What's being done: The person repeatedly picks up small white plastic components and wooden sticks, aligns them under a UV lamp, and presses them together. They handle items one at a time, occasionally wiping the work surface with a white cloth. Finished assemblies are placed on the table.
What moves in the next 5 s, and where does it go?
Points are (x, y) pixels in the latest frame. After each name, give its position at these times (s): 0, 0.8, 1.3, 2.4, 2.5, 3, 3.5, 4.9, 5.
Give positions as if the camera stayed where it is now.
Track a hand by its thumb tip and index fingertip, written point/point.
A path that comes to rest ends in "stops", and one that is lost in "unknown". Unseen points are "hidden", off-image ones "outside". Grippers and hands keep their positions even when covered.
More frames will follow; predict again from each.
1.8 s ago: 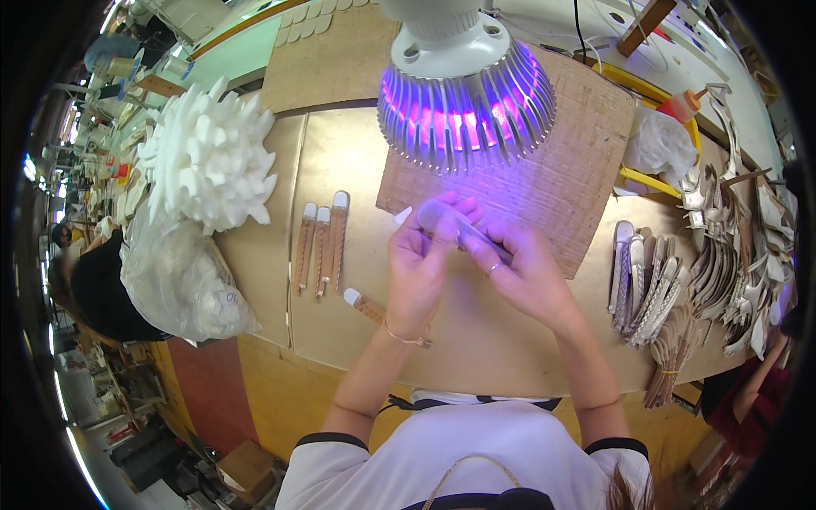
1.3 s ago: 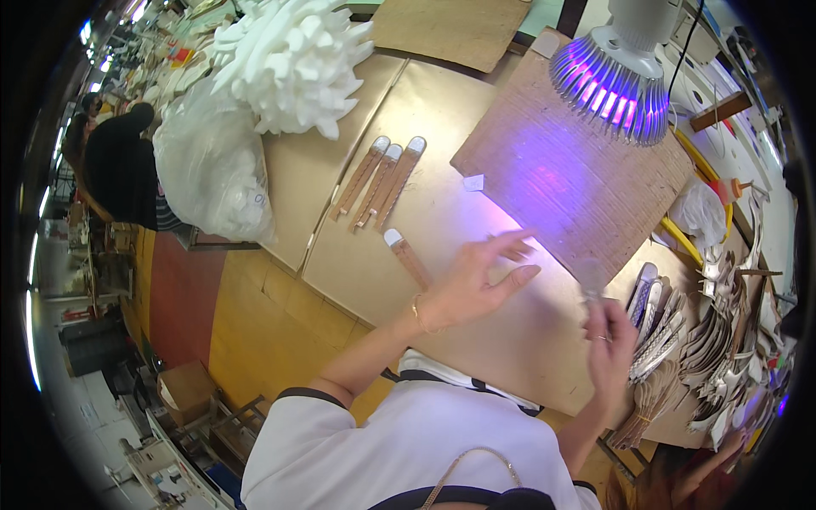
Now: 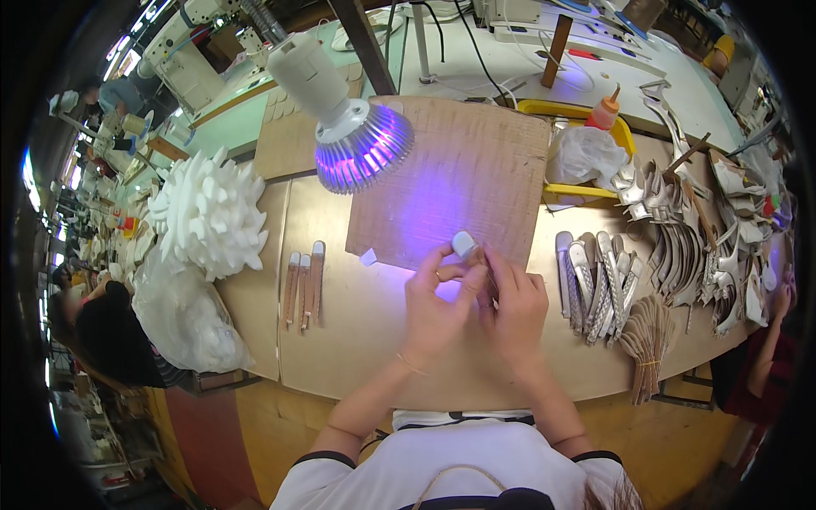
braided strap with rounded tip: (479, 270) (491, 252) (505, 248) (415, 224) (417, 223) (427, 232) (424, 230) (429, 249) (430, 248)
small rounded beige patch: hidden (392, 119) (453, 232) hidden hidden hidden hidden (370, 210) (378, 216)
left hand: (472, 262)/(462, 244) (388, 112)/(378, 111) (438, 229)/(433, 216) (385, 215)/(356, 188) (383, 215)/(349, 187) (387, 228)/(356, 197) (388, 230)/(361, 207) (400, 231)/(367, 197) (402, 234)/(372, 198)
right hand: (478, 284)/(487, 253) (485, 253)/(475, 261) (496, 249)/(484, 255) (411, 217)/(405, 232) (411, 216)/(405, 230) (414, 224)/(411, 238) (414, 224)/(411, 236) (424, 241)/(422, 262) (421, 246)/(417, 255)

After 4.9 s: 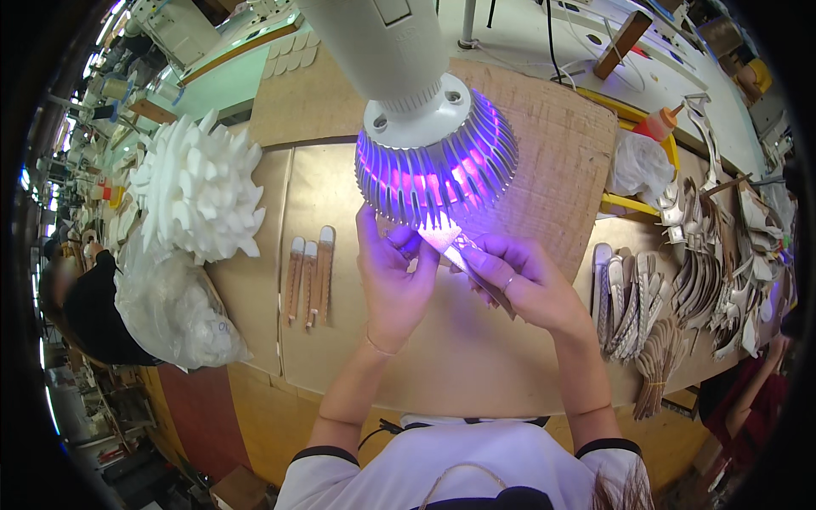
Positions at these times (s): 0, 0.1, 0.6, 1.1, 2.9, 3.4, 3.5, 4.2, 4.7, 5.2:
braided strap with rounded tip: (469, 258) (470, 255) (469, 247) (468, 244) (472, 255) (470, 256) (470, 255) (464, 241) stops
small rounded beige patch: (427, 232) (437, 240) (444, 239) (444, 238) (444, 241) (442, 241) (442, 238) (436, 232) (440, 234) (443, 234)
left hand: (438, 236)/(401, 190) (440, 238)/(406, 190) (438, 244)/(401, 185) (437, 246)/(407, 190) (435, 253)/(409, 201) (421, 242)/(413, 203) (419, 240)/(417, 204) (419, 234)/(417, 210) (423, 234)/(412, 210) (420, 234)/(411, 214)
right hand: (471, 255)/(463, 275) (467, 259)/(456, 264) (468, 251)/(464, 260) (470, 248)/(462, 257) (472, 262)/(467, 266) (471, 261)/(470, 275) (469, 261)/(470, 273) (466, 252)/(469, 247) (468, 253)/(469, 253) (469, 254)/(465, 258)

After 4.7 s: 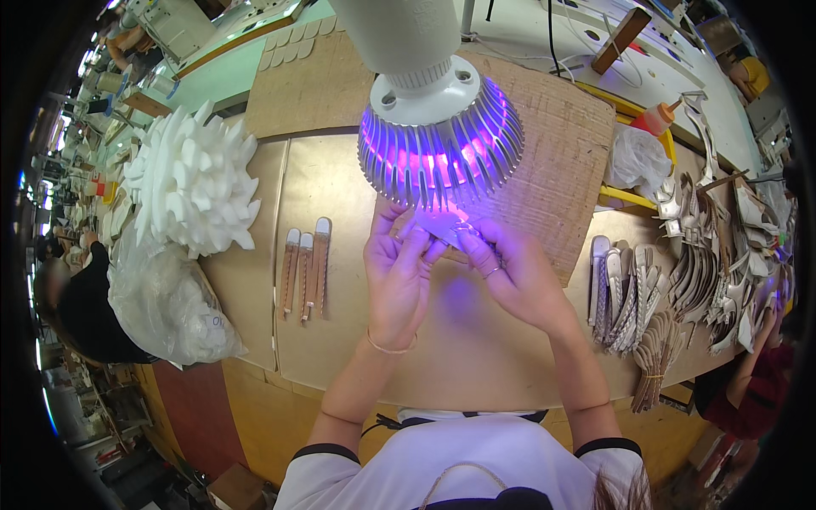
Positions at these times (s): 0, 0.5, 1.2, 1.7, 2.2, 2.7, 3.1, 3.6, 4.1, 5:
left hand: (422, 224)/(410, 199) (419, 224)/(409, 205) (420, 225)/(397, 200) (422, 228)/(398, 205) stops
right hand: (468, 243)/(468, 244) (469, 244)/(464, 249) (468, 242)/(464, 248) (465, 244)/(460, 247) (465, 244)/(464, 252) (471, 245)/(461, 262) stops

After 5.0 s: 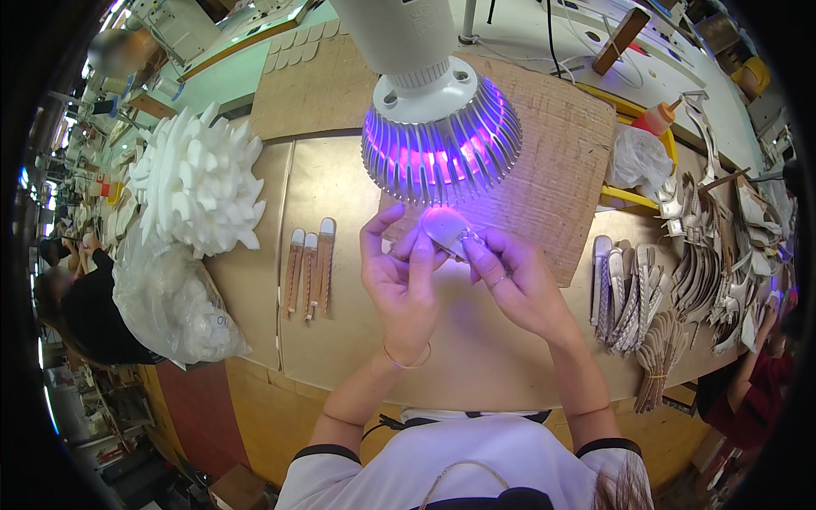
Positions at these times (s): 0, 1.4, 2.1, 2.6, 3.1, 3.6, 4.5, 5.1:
braided strap with rounded tip: (469, 244) (468, 256) (474, 261) (465, 273) (472, 293) (481, 302) (493, 262) (488, 234)
small rounded beige patch: (445, 228) (446, 229) (456, 237) (442, 251) (446, 268) (453, 276) (478, 231) (455, 232)
left hand: (423, 236)/(399, 210) (442, 241)/(457, 226) (436, 264)/(446, 243) (447, 270)/(456, 240) (432, 280)/(450, 255) (439, 289)/(456, 273) (455, 238)/(461, 213) (431, 220)/(418, 190)
right hand: (473, 247)/(469, 259) (468, 258)/(454, 274) (480, 269)/(470, 277) (469, 276)/(460, 298) (460, 283)/(460, 303) (467, 282)/(467, 302) (483, 242)/(470, 248) (475, 236)/(472, 210)

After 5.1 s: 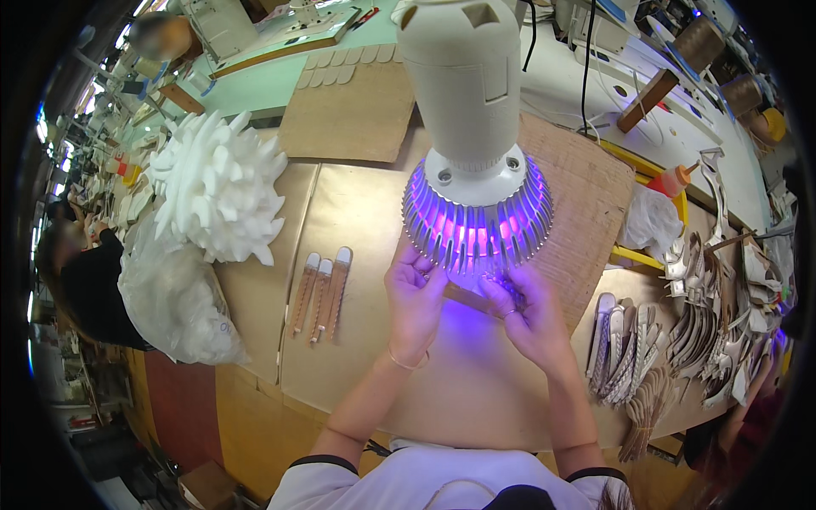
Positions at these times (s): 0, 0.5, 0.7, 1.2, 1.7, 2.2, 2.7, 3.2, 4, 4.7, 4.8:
braided strap with rounded tip: (500, 284) (510, 283) (505, 283) (504, 281) (503, 284) (506, 281) (507, 282) (503, 285) (483, 295) (481, 300) (484, 301)
small rounded beige patch: (469, 279) (476, 282) (475, 279) (472, 277) (467, 276) (469, 274) (470, 272) (468, 274) (456, 279) stops
left hand: (447, 264)/(439, 234) (453, 276)/(447, 255) (455, 276)/(448, 259) (459, 279)/(443, 253) (455, 278)/(438, 247) (456, 281)/(436, 246) (457, 284)/(437, 248) (448, 284)/(426, 247) (444, 269)/(427, 240) (445, 303)/(447, 276) (439, 301)/(442, 277)
right hand: (488, 285)/(488, 260) (493, 279)/(512, 230) (490, 282)/(511, 238) (491, 280)/(514, 233) (487, 289)/(519, 237) (492, 284)/(515, 242) (490, 289)/(520, 243) (493, 288)/(520, 257) (480, 302)/(486, 286) (482, 309)/(477, 306) (485, 311)/(483, 308)

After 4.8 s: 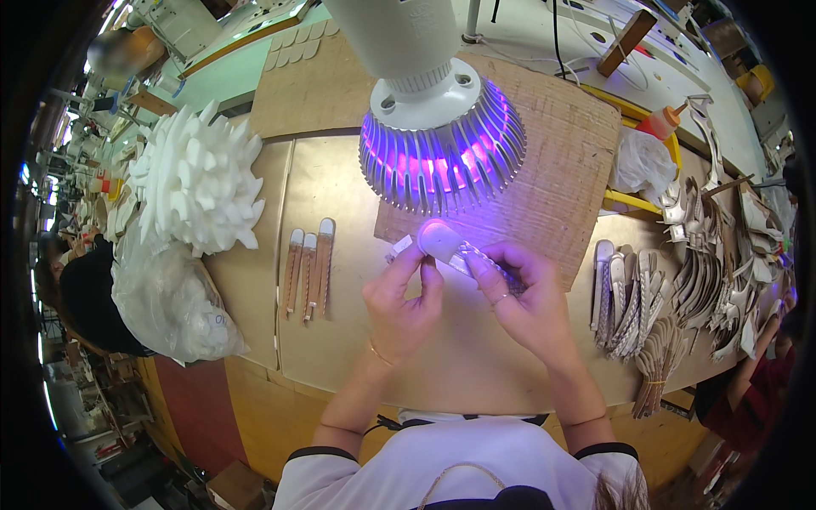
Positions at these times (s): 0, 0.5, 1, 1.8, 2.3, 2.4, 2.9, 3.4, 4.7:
braided strap with rounded tip: (473, 256) (472, 259) (470, 261) (467, 269) (480, 272) (480, 279) (490, 298) (491, 313) (479, 307)
small rounded beige patch: (440, 238) (436, 239) (433, 244) (441, 247) (458, 250) (462, 259) (481, 277) (479, 277) (469, 288)
left hand: (426, 262)/(426, 236) (439, 269)/(439, 237) (429, 257)/(440, 236) (451, 246)/(443, 233) (429, 258)/(445, 243) (434, 263)/(450, 252) (458, 281)/(467, 275) (459, 281)/(481, 268) (444, 281)/(466, 284)
right hand: (474, 266)/(473, 264) (474, 267)/(473, 264) (467, 270)/(468, 268) (468, 275)/(465, 275) (481, 279)/(477, 281) (478, 284)/(477, 277) (477, 287)/(473, 279) (492, 280)/(472, 301) (467, 298)/(462, 290)

